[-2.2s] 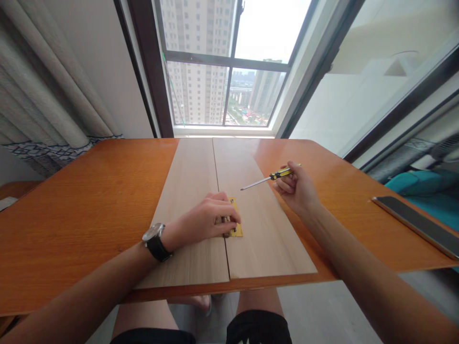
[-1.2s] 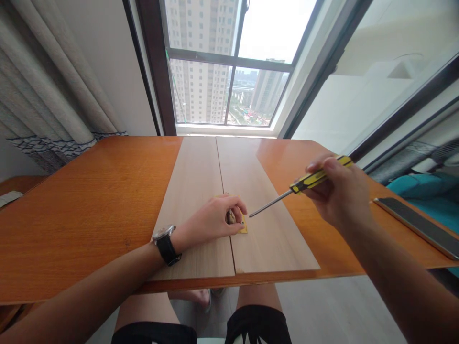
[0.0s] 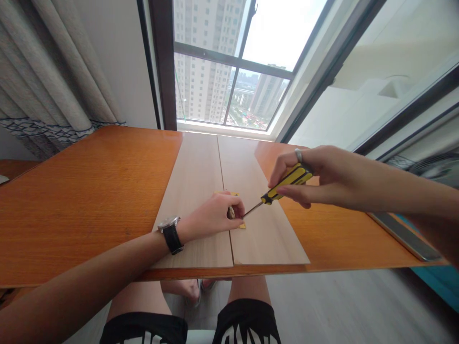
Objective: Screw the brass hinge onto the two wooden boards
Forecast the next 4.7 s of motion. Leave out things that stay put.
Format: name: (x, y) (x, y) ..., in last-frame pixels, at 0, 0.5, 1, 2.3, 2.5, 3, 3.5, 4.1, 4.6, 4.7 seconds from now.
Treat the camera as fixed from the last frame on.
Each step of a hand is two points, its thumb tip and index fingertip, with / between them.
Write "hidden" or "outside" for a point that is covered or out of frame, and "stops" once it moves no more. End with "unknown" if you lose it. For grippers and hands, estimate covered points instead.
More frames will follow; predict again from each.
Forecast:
yellow and black screwdriver: (276, 192) (257, 190) (249, 197) (260, 194) (258, 191) (261, 191) (258, 193) (261, 184) (263, 190) (261, 188)
left hand: (241, 223)/(241, 221) (244, 224)/(238, 222) (243, 221)/(241, 225) (254, 217)/(243, 225) (254, 218)/(243, 226) (251, 217)/(246, 225) (251, 217)/(248, 226) stops
right hand: (277, 200)/(278, 196) (252, 145)/(267, 144) (238, 197)/(259, 187) (263, 190)/(254, 196) (257, 191)/(259, 190) (264, 191)/(250, 187) (260, 190)/(248, 187) (262, 183)/(246, 174) (260, 187)/(251, 177) (269, 190)/(253, 183)

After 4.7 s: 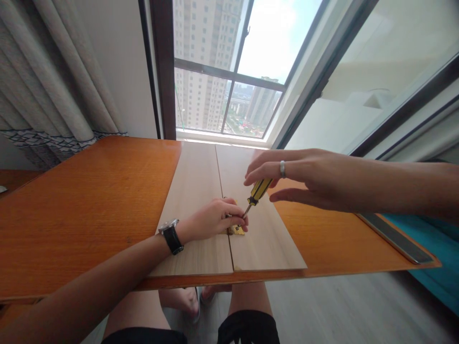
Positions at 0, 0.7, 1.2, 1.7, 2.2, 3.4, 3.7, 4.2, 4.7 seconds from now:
yellow and black screwdriver: (256, 195) (258, 201) (255, 197) (255, 190) (262, 200) (264, 199) (266, 203) (261, 203) (260, 205)
right hand: (263, 197)/(249, 191) (263, 206)/(256, 194) (266, 195)/(248, 175) (253, 199)/(251, 174) (257, 228)/(260, 197) (270, 225)/(261, 190) (280, 210)/(256, 197) (271, 205)/(249, 191) (271, 212)/(249, 188)

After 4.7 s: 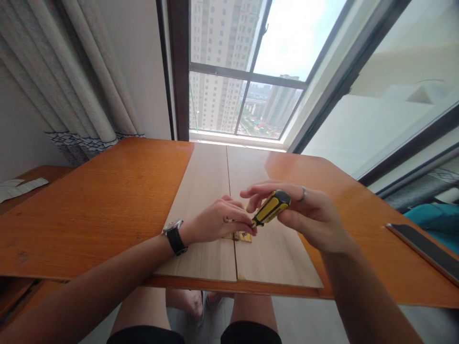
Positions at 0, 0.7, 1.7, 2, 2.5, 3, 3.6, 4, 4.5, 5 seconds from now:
yellow and black screwdriver: (266, 212) (265, 211) (268, 213) (270, 216) (270, 221) (269, 220) (270, 218) (271, 220) (274, 223) (275, 213)
left hand: (256, 230)/(255, 236) (259, 229)/(259, 236) (261, 231)/(261, 241) (260, 231)/(262, 241) (261, 231)/(258, 244) (259, 231)/(258, 244) (259, 230)/(259, 244) (256, 232)/(256, 241) (258, 233)/(259, 240) (232, 191)/(240, 196)
right hand: (278, 221)/(255, 193) (276, 212)/(261, 188) (279, 233)/(265, 196) (280, 224)/(271, 200) (283, 228)/(266, 205) (277, 231)/(256, 201) (280, 227)/(262, 201) (283, 244)/(268, 200) (281, 243)/(273, 211) (286, 219)/(276, 196)

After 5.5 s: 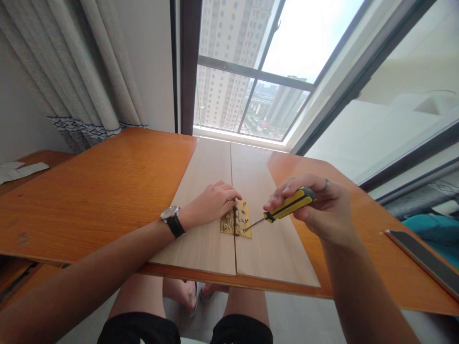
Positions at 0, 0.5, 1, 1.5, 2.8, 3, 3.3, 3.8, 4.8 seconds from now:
yellow and black screwdriver: (281, 209) (282, 211) (275, 204) (273, 203) (281, 212) (283, 215) (280, 207) (282, 211) (283, 209)
left hand: (235, 202)/(241, 204) (236, 204)/(242, 205) (238, 202)/(245, 205) (232, 183)/(241, 191) (233, 204)/(246, 207) stops
right hand: (292, 218)/(286, 195) (295, 224)/(287, 200) (273, 209)/(270, 194) (278, 208)/(278, 179) (291, 218)/(291, 198) (291, 231)/(296, 202) (285, 210)/(281, 191) (286, 218)/(289, 197) (296, 211)/(286, 178)

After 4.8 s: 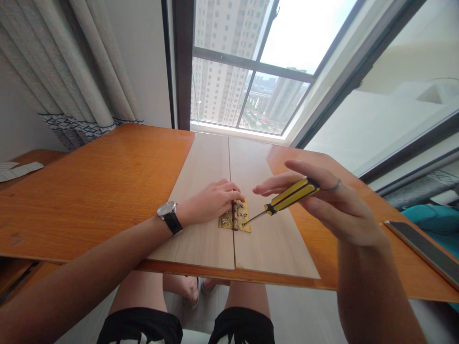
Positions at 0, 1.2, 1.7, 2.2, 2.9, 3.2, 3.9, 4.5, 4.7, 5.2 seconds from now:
yellow and black screwdriver: (282, 202) (271, 198) (268, 199) (326, 194) (302, 219) (309, 225) (315, 228) (315, 232) (324, 216) (180, 206)
left hand: (232, 201)/(245, 204) (232, 198)/(245, 200) (230, 199)/(245, 199) (232, 196)/(239, 194) (187, 276)/(208, 229) (179, 278)/(208, 237) (180, 265)/(198, 240) (183, 268)/(198, 242) (198, 231)/(207, 221) (194, 176)/(200, 184)
right hand: (295, 204)/(285, 168) (281, 203)/(276, 172) (262, 203)/(269, 180) (336, 206)/(336, 202) (312, 244)/(302, 242) (320, 258)/(313, 254) (282, 269)/(276, 226) (317, 239)/(311, 226) (312, 216)/(305, 208) (191, 226)/(175, 205)

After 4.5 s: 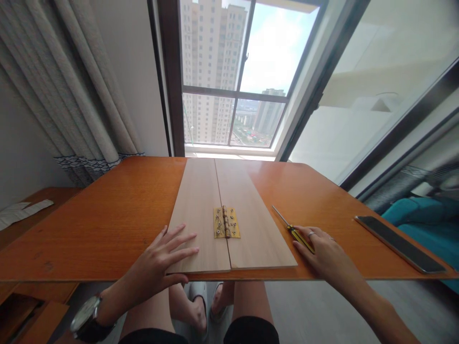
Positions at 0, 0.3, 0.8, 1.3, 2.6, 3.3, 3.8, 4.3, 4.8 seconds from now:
yellow and black screwdriver: (295, 233) (293, 218) (181, 220) (149, 224) hidden (148, 228) (148, 228) hidden hidden
light wooden board: (196, 207) (196, 207) (196, 207) (196, 207) (195, 203) (198, 182) (212, 185) (225, 193) (230, 193)
light wooden board: (247, 207) (247, 207) (247, 207) (247, 207) (248, 206) (261, 188) (270, 191) (282, 201) (285, 202)
brass hinge: (227, 223) (227, 223) (227, 223) (227, 223) (226, 222) (231, 189) (243, 194) (255, 207) (259, 210)
left hand: (187, 277)/(198, 253) (196, 239)/(203, 232) (191, 197)/(196, 203) (154, 209)/(159, 211) (183, 199)/(172, 184) (183, 168)/(174, 157) (199, 171)/(189, 163) (210, 183)/(213, 178) (219, 181)/(218, 175)
right hand: (298, 239)/(294, 229) (287, 219)/(284, 214) (191, 237)/(178, 222) (255, 213)/(250, 206) (262, 208)/(262, 194) (266, 182)/(270, 170) (279, 185)/(283, 171) (295, 193)/(297, 179) (298, 193)/(299, 177)

